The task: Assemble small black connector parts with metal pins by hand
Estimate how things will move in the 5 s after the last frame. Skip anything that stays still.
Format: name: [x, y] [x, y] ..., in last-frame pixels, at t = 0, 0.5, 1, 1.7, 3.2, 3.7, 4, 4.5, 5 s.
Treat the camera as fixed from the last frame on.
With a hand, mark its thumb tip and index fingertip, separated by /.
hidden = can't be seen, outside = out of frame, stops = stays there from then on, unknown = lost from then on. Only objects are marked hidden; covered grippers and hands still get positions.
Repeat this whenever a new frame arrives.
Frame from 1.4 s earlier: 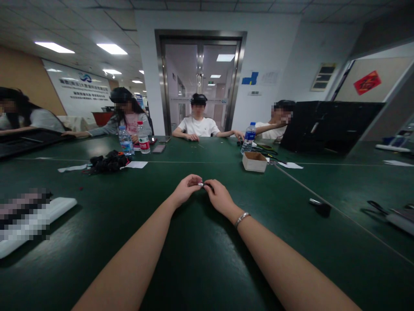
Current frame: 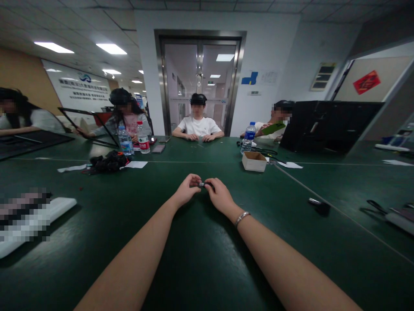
left hand: [203, 189]/[200, 181] [204, 187]/[203, 181] [204, 186]/[203, 183] [201, 182]/[200, 191] stops

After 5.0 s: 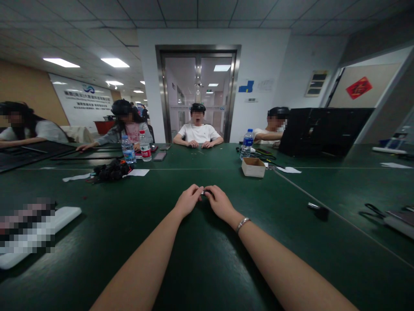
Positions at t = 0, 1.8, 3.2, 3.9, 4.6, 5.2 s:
black connector with metal tip: [204, 193] hidden [90, 214] [83, 217] [76, 220] [76, 220]
black connector with metal tip: [318, 209] [316, 207] [215, 198] [215, 198] [211, 197] [213, 194]
left hand: [201, 188]/[201, 195] [102, 210]/[98, 217] [91, 214]/[87, 214] [114, 210]/[120, 201] [209, 203]/[212, 197] [209, 196]/[210, 195]
right hand: [207, 193]/[203, 192] [304, 204]/[307, 196] [213, 199]/[209, 198] [214, 198]/[208, 193] [214, 203]/[209, 193] [214, 198]/[210, 184]

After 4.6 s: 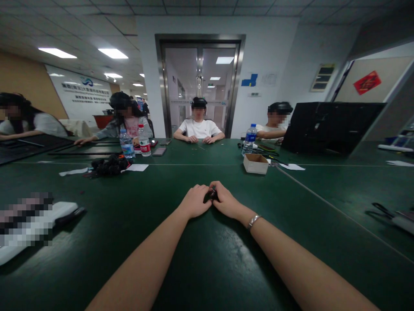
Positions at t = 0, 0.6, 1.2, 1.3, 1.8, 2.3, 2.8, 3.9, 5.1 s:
left hand: [210, 200]/[213, 193] [210, 193]/[211, 191] [209, 191]/[209, 192] [208, 189]/[208, 194] [207, 186]/[205, 196] [207, 192]/[210, 189] [206, 186]/[206, 197] [207, 185]/[204, 199] [207, 190]/[207, 190]
right hand: [215, 200]/[209, 189] [215, 195]/[211, 180] [216, 196]/[210, 188] [215, 195]/[210, 189] [214, 195]/[208, 190] [213, 196]/[209, 189] [213, 195]/[206, 190] stops

